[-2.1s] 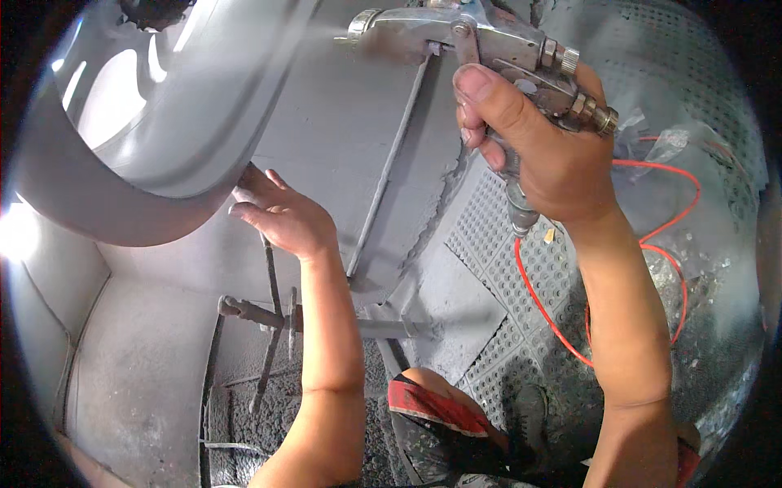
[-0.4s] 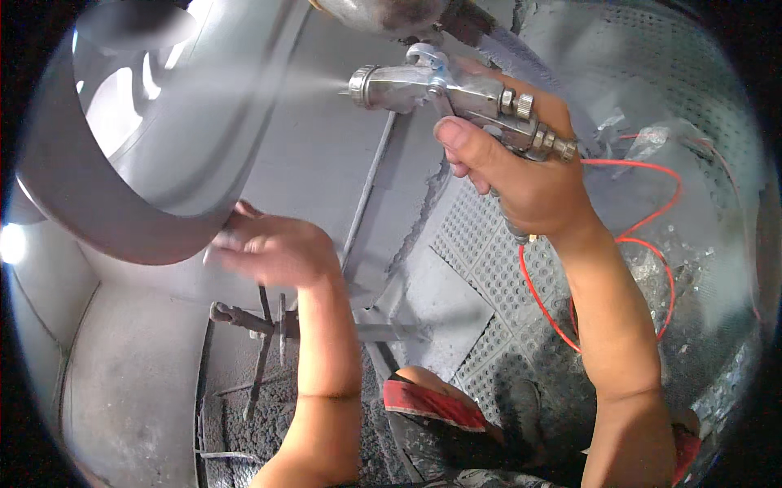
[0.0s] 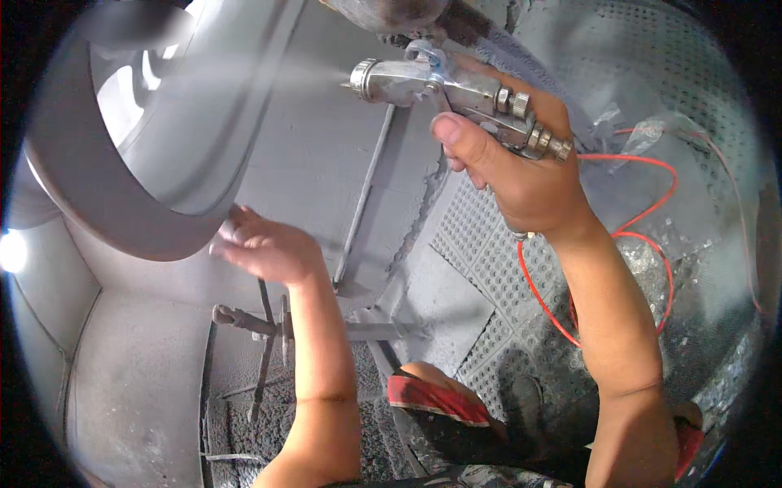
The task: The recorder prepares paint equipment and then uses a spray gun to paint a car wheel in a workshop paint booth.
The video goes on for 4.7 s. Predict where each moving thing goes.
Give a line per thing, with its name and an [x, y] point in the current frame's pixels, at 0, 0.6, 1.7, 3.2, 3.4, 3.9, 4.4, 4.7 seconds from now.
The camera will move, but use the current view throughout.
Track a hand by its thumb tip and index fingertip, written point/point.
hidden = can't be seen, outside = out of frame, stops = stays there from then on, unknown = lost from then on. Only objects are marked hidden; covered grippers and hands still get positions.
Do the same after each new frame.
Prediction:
metal spray gun with paint cup: [447, 88] [455, 89] [439, 129] [476, 105] [464, 114] [454, 98] [463, 104] [461, 108]
silver alloy car wheel: [147, 116] [158, 100] [155, 116] [149, 106] [153, 101] [146, 118] [156, 123] [153, 138]
left hand: [210, 265]/[210, 217] [218, 240]/[213, 192] [216, 261]/[220, 203] [214, 441]/[136, 310] [216, 262]/[208, 205] [209, 266]/[206, 226] [226, 264]/[218, 211] [208, 430]/[145, 293]
right hand: [433, 128]/[429, 77] [442, 135]/[437, 68] [436, 169]/[423, 115] [458, 144]/[448, 96] [451, 154]/[435, 82] [437, 134]/[431, 69] [444, 134]/[445, 143] [451, 145]/[451, 150]

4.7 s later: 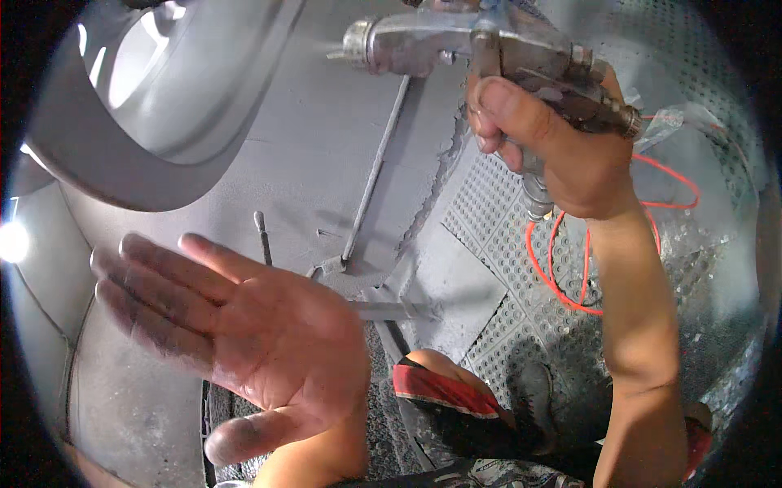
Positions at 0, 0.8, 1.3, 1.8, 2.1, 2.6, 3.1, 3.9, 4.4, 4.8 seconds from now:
metal spray gun with paint cup: [495, 51] [510, 49] [535, 31] [523, 23] outside hidden hidden hidden hidden hidden
silver alloy car wheel: [147, 85] [162, 68] [154, 81] [148, 79] [187, 53] [203, 18] outside [147, 86] [147, 75] [147, 75]
left hand: [193, 418]/[127, 259] [224, 417]/[145, 267] [202, 293]/[188, 188] [216, 231]/[217, 165] [239, 205]/[220, 157] unknown
right hand: [485, 88]/[482, 100] [487, 83]/[480, 44] [517, 62]/[506, 67] [506, 56]/[503, 66] [537, 47]/outside [620, 12]/outside unknown

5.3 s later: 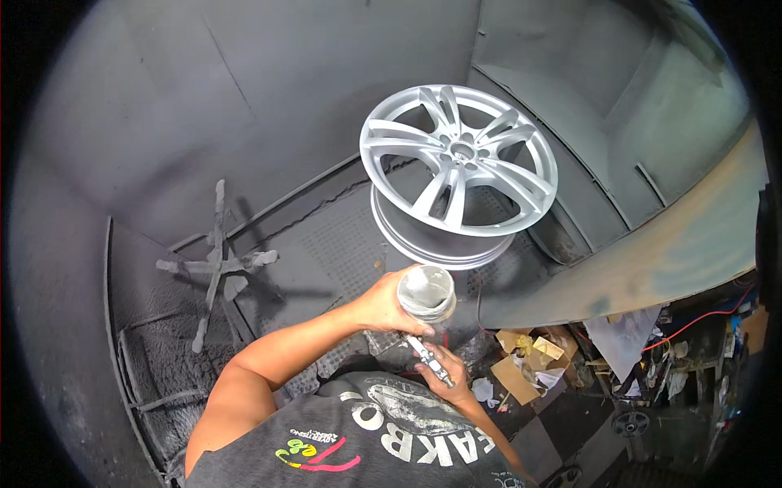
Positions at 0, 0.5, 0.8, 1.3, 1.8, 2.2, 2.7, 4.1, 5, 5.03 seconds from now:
metal spray gun with paint cup: [425, 332] [423, 335] [438, 329] [444, 310] [472, 169] [575, 180] [567, 202] [637, 207] [645, 193] [646, 196]
left hand: [429, 337]/[438, 279] [429, 341]/[429, 293] [435, 354]/[441, 284] [385, 307]/[386, 296] [392, 275]/[409, 294] [393, 260]/[395, 262] [386, 230]/[392, 238] [400, 246]/[405, 247] [380, 228]/[385, 230] [388, 236]/[394, 239]
right hand: [417, 367]/[424, 347] [415, 366]/[415, 348] [416, 365]/[421, 350] [426, 344]/[423, 316] [442, 195]/[454, 180] [557, 186]/[561, 196] [547, 201]/[561, 218] [624, 217]/[625, 226] [629, 199]/[633, 193] [631, 201]/[635, 195]

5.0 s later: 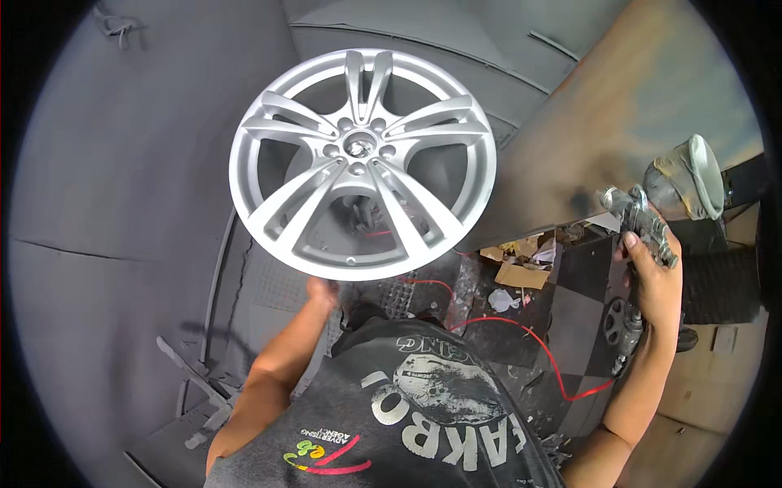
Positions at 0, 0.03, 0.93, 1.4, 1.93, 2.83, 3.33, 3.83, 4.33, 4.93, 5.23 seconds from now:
metal spray gun with paint cup: [648, 212] [647, 212] [635, 227] [605, 206] [619, 229] [587, 229] [622, 179] [591, 189] [617, 231] [574, 220] [573, 230]
silver alloy car wheel: [360, 156] [363, 157] [354, 163] [353, 160] [357, 163] [351, 159] [351, 153] [341, 153] [337, 157] [354, 169] [366, 171]
left hand: [311, 261]/[318, 258] [324, 265]/[331, 263] [303, 263]/[310, 260] [332, 265]/[338, 264] [336, 270]/[344, 270] [337, 273]/[346, 271] [313, 259]/[320, 256] [346, 270]/[355, 267] [309, 266]/[316, 265] [434, 268]/[441, 263] [484, 247]/[483, 245]
right hand: [628, 231]/[627, 200] [628, 228]/[628, 200] [614, 253]/[615, 218] [588, 242]/[585, 207] [594, 264]/[598, 223] [561, 273]/[559, 229] [609, 208]/[605, 176] [579, 226]/[572, 190] [602, 259]/[602, 222] [583, 250]/[558, 227] [583, 256]/[559, 240]

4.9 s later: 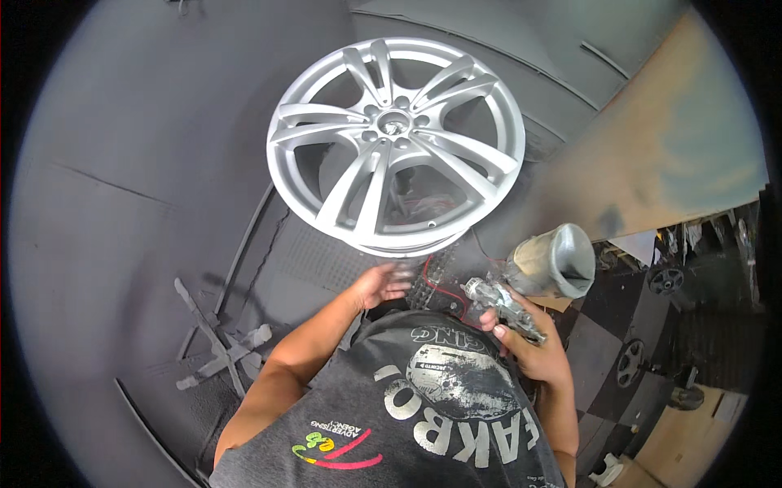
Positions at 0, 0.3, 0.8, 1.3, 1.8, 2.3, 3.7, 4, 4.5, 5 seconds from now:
metal spray gun with paint cup: [516, 295] [515, 312] [589, 281] [586, 281] [572, 284] [561, 275] [515, 320] [561, 275] [539, 331] [564, 284]
silver alloy car wheel: [395, 139] [391, 139] [390, 143] [390, 143] [390, 143] [385, 139] [386, 139] [380, 140] [386, 139] [379, 143]
left hand: [391, 260]/[402, 264] [435, 269]/[439, 270] [560, 351]/[557, 348] [565, 359]/[568, 339] [447, 317]/[462, 308] [334, 229]/[341, 231] [362, 248]/[367, 247] [376, 261]/[381, 259] [342, 242]/[348, 240] [364, 255]/[371, 255]
right hand: [497, 330]/[496, 291] [502, 344]/[495, 311] [572, 329]/[567, 278] [570, 335]/[563, 280] [559, 346]/[554, 279] [521, 326]/[546, 262] [483, 384]/[497, 319] [518, 331]/[542, 265] [504, 396]/[526, 330] [519, 331]/[545, 274]

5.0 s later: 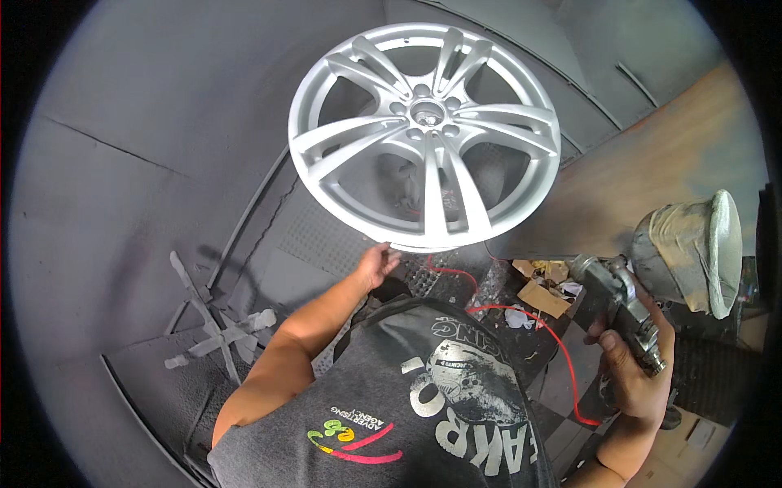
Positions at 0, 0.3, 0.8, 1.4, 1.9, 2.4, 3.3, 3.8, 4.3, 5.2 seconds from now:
metal spray gun with paint cup: [635, 295] [621, 308] [611, 310] [603, 349] [632, 313] [603, 326] [482, 357] [466, 352] [449, 307] [453, 38]
silver alloy car wheel: [425, 129] [426, 129] [427, 129] [430, 130] [430, 131] [434, 128] [436, 126] [436, 126] [436, 126] [444, 138]
left hand: [386, 243]/[393, 243] [351, 220]/[359, 218] [404, 252]/[411, 253] [372, 236]/[380, 232] [378, 239]/[384, 237] [388, 248]/[397, 248] [419, 391]/[428, 379] [406, 386]/[403, 370] [383, 346]/[408, 340] [330, 146]/[338, 152]
right hand: [599, 335]/[613, 284] [596, 359]/[610, 306] [581, 363]/[593, 307] [584, 405]/[588, 347] [608, 360]/[623, 310] [559, 355]/[588, 300] [445, 360]/[472, 338] [430, 357]/[460, 333] [396, 299]/[435, 279] [425, 54]/[433, 59]

